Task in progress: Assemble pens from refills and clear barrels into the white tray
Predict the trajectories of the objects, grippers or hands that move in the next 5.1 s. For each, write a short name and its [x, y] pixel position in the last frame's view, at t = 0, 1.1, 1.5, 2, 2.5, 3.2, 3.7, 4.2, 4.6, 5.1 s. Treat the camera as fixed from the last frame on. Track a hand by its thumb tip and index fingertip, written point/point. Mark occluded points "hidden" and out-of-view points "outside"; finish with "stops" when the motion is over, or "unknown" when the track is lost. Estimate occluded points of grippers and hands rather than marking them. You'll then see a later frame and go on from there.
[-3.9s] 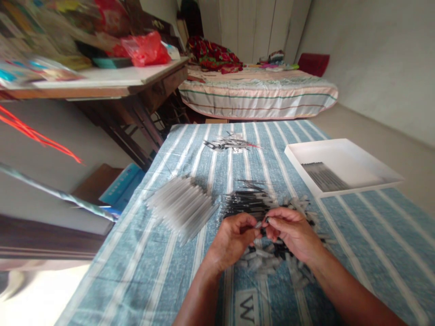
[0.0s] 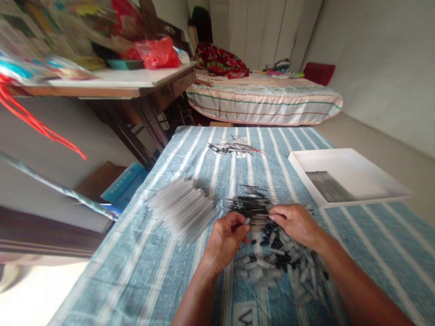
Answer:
clear pen barrel: [246, 224] [249, 227] [253, 233] [257, 235] [252, 229] [253, 229] [257, 233] [259, 237] stops
thin pen refill: [262, 214] [280, 217] [279, 219] [261, 229] hidden hidden hidden hidden hidden hidden
left hand: [250, 227]/[248, 228] [254, 232]/[254, 225] [258, 241]/[262, 238] [262, 241]/[266, 235] [256, 232]/[260, 223] [258, 232]/[259, 224] [259, 233]/[263, 227] [261, 239]/[264, 233] [260, 242]/[264, 237] [260, 243]/[265, 242]
right hand: [271, 216]/[269, 223] [305, 214]/[303, 222] [304, 215]/[303, 222] [264, 230]/[263, 234] [267, 234]/[268, 236] [267, 226]/[267, 231] [270, 228]/[269, 227] [267, 230]/[264, 229] [267, 232]/[265, 233] [267, 233]/[265, 236]

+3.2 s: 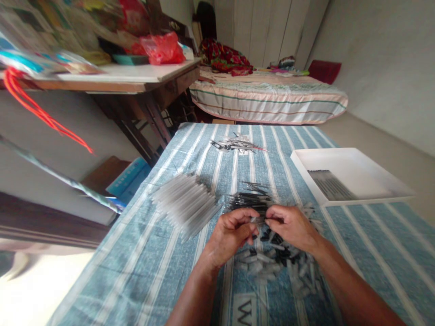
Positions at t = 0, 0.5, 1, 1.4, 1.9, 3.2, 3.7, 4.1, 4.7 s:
clear pen barrel: [254, 223] [258, 227] [260, 231] stops
small black pen plug: [264, 218] [268, 222] [264, 224] [263, 226] [263, 227] [262, 228] [262, 229] hidden hidden
left hand: [259, 226]/[260, 219] [260, 227]/[264, 221] [262, 233]/[264, 228] [261, 235]/[265, 231] [260, 237]/[266, 236] stops
right hand: [267, 221]/[267, 226] [271, 222]/[269, 222] [267, 225]/[265, 223] [268, 226]/[265, 227] [268, 227]/[265, 230] [267, 228]/[265, 235] [264, 228]/[271, 240] [263, 226]/[271, 239] [261, 224]/[274, 241]

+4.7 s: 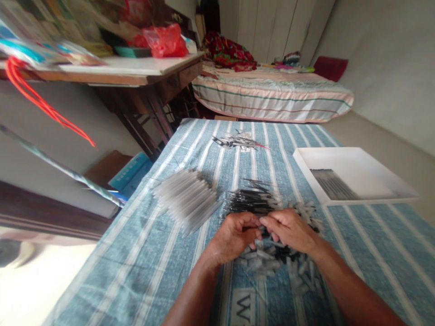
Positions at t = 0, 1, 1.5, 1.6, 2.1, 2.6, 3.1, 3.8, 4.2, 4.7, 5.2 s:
clear pen barrel: [259, 231] [259, 224] [258, 224] [258, 224] [252, 214] [249, 212] [245, 208] [241, 205] [240, 213] stops
left hand: [260, 235]/[265, 235] [260, 229]/[264, 234] [258, 228]/[259, 234] [258, 228]/[258, 233] [255, 219]/[251, 223] [252, 216]/[247, 221] [249, 211]/[244, 222] [246, 207]/[242, 217] [246, 205]/[242, 214] [245, 204]/[243, 209] [245, 204]/[242, 210]
right hand: [262, 221]/[274, 238] [264, 217]/[272, 229] [263, 215]/[272, 228] [262, 215]/[272, 227] [277, 206]/[284, 218] [284, 213]/[286, 219] [282, 216]/[283, 222] [287, 211]/[288, 215] [291, 215]/[293, 220] [296, 219]/[296, 223] [296, 211]/[296, 214]

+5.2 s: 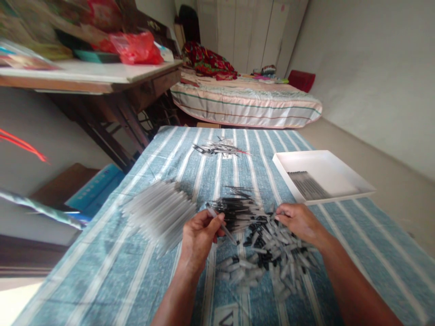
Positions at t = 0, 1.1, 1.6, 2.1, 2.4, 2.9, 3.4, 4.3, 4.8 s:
clear pen barrel: [220, 225] [221, 225] [225, 225] [229, 221] [229, 219] [231, 220] [228, 223] [222, 224] [220, 222]
left hand: [225, 216]/[223, 222] [225, 216]/[224, 223] [229, 217]/[227, 223] [230, 217]/[228, 216] [232, 217]/[229, 216] [233, 217]/[230, 216] [231, 216]/[228, 216] [223, 216]/[222, 220] [218, 216]/[217, 218]
right hand: [277, 216]/[277, 220] [281, 208]/[281, 211] [286, 215]/[285, 219] [296, 215]/[291, 220] [294, 210]/[290, 215] [293, 206]/[287, 208] [286, 207]/[282, 211] [295, 218]/[292, 223] [304, 229]/[302, 237]

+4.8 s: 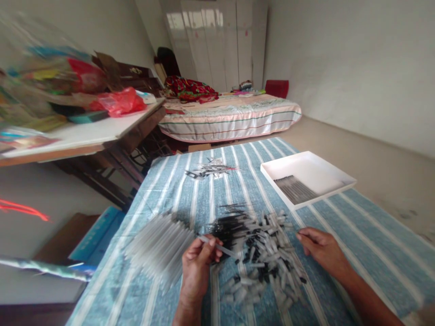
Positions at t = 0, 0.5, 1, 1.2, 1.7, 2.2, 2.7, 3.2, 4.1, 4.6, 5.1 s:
right hand: [298, 235]/[298, 243] [292, 230]/[291, 236] [288, 229]/[285, 230] [288, 230]/[283, 225] [289, 231]/[286, 228] [289, 232]/[287, 230] [289, 233]/[289, 232] [290, 228]/[290, 230] [285, 231]/[282, 230] [285, 232]/[285, 234] [278, 237]/[275, 238]

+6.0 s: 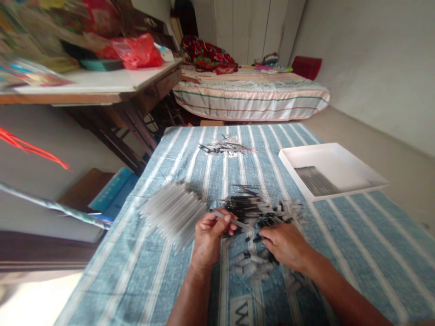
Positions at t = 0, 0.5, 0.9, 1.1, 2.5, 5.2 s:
right hand: [265, 240]/[263, 245] [269, 235]/[265, 237] [266, 236]/[264, 239] [263, 239]/[262, 242] [256, 232]/[252, 234] unknown

